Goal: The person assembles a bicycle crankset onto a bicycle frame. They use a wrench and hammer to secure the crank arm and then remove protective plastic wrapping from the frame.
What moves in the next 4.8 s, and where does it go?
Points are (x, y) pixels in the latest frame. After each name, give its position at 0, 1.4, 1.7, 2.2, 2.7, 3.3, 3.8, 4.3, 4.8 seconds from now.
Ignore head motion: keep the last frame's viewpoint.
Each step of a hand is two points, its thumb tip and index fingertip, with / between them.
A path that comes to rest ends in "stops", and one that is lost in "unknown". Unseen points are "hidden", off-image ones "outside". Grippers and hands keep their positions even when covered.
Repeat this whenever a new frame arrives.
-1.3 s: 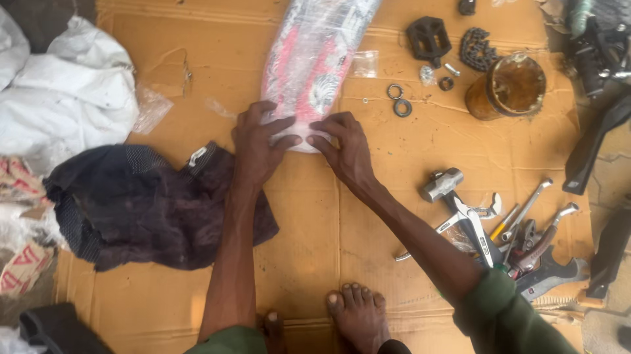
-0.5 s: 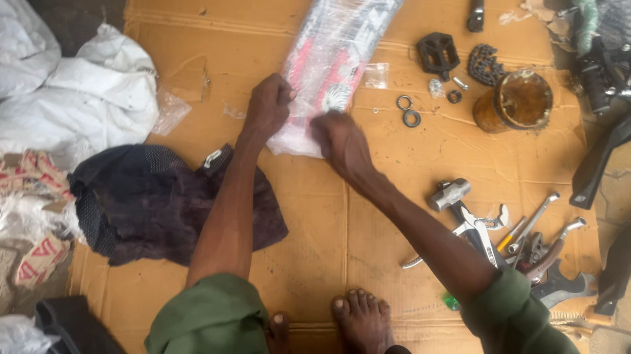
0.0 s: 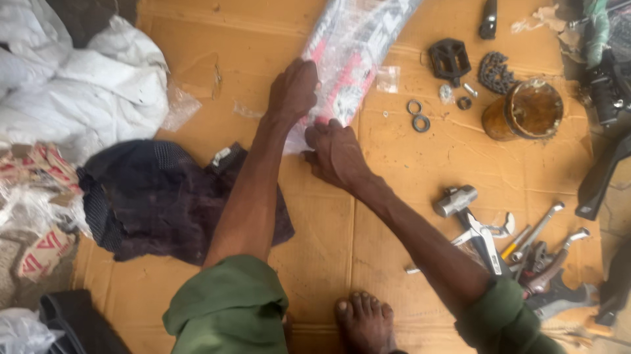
clear plastic wrapping: (333, 93) (323, 111) (321, 112) (323, 107) (334, 109) (332, 113) (333, 111) (326, 112) (331, 118)
left hand: (313, 83)/(310, 79) (302, 151)/(283, 152) (294, 155)/(280, 153) (289, 147)/(285, 140) (300, 149)/(288, 137) (300, 158)/(293, 153) (321, 153)/(296, 146) (293, 154)/(283, 153) (310, 149)/(293, 126)
right hand: (309, 157)/(314, 145) (353, 164)/(356, 164) (349, 155)/(349, 158) (350, 152)/(351, 156) (348, 151)/(344, 147) (370, 175)/(368, 175) (359, 133)/(358, 144) (356, 137)/(357, 146) (346, 166)/(337, 174)

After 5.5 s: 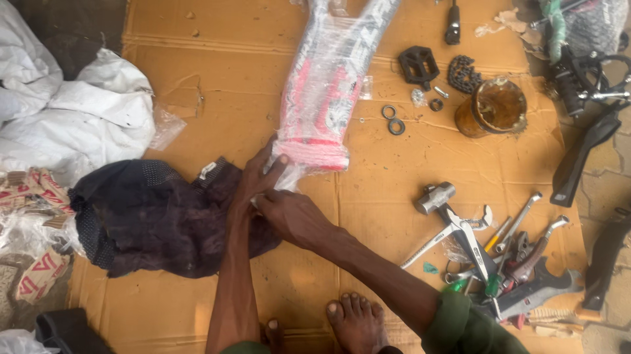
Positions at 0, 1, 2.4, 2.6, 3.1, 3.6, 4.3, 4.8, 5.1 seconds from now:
red and grey bicycle frame: (327, 84) (325, 83) (324, 82) (324, 82) (328, 82) (346, 80) (339, 90) stops
clear plastic wrapping: (315, 123) (314, 116) (314, 112) (311, 117) (312, 116) (329, 115) (323, 123) stops
black headset cup ring: hidden hidden hidden hidden hidden (380, 155) (366, 162) (369, 165) (372, 167)
left hand: (292, 157)/(276, 133) (284, 155)/(279, 159) (279, 144)/(277, 138) (262, 136)/(263, 128) (267, 131)/(274, 135) (292, 127)/(300, 135) (295, 135)/(299, 143) (289, 143)/(293, 143) (288, 143)/(290, 139)
right hand: (268, 218)/(263, 207) (314, 140)/(317, 141) (311, 149)/(314, 163) (356, 171)/(363, 190) (353, 155)/(350, 154) (330, 147)/(327, 143) (365, 161)/(366, 150) (374, 171)/(369, 168) (327, 212)/(322, 204)

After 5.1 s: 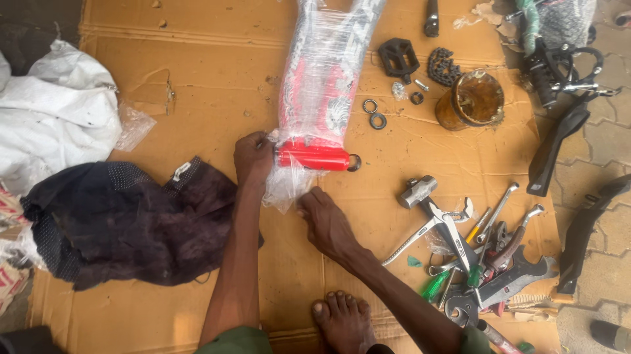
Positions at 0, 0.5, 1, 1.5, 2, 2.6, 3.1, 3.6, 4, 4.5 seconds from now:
clear plastic wrapping: (308, 120) (306, 120) (307, 118) (305, 94) (304, 97) (296, 100) (301, 99) (301, 98) (304, 93) (304, 93)
left hand: (268, 140)/(270, 136) (274, 141)/(268, 139) (285, 164)/(272, 166) (254, 102)/(259, 90) (258, 106)/(262, 96) (258, 122)/(264, 113) (259, 123)/(262, 115) (254, 104)/(256, 98) (261, 128)/(231, 119) (304, 98)/(303, 112)
right hand: (311, 209)/(305, 202) (345, 163)/(346, 161) (352, 156)/(348, 160) (347, 167)/(344, 165) (327, 162)/(344, 143) (274, 155)/(268, 144) (271, 141)/(264, 126) (320, 184)/(328, 178) (326, 172)/(340, 180) (332, 178)/(344, 184)

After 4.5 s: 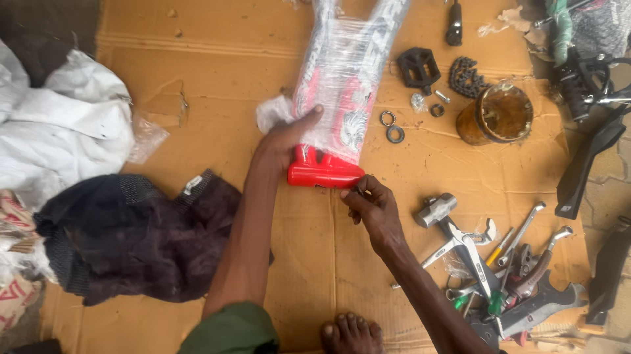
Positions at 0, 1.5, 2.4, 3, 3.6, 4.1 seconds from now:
red and grey bicycle frame: (337, 95) (334, 98) (333, 99) (334, 96) (332, 101) (317, 105)
left hand: (318, 109)/(317, 122) (275, 181)/(273, 173) (287, 181)/(280, 173) (279, 176)/(275, 171) (279, 174)/(274, 163) (283, 167)/(265, 161)
right hand: (346, 193)/(358, 200) (339, 185)/(348, 165) (353, 189)/(358, 166) (357, 186)/(370, 162) (347, 207)/(373, 167) (453, 321)/(449, 303)

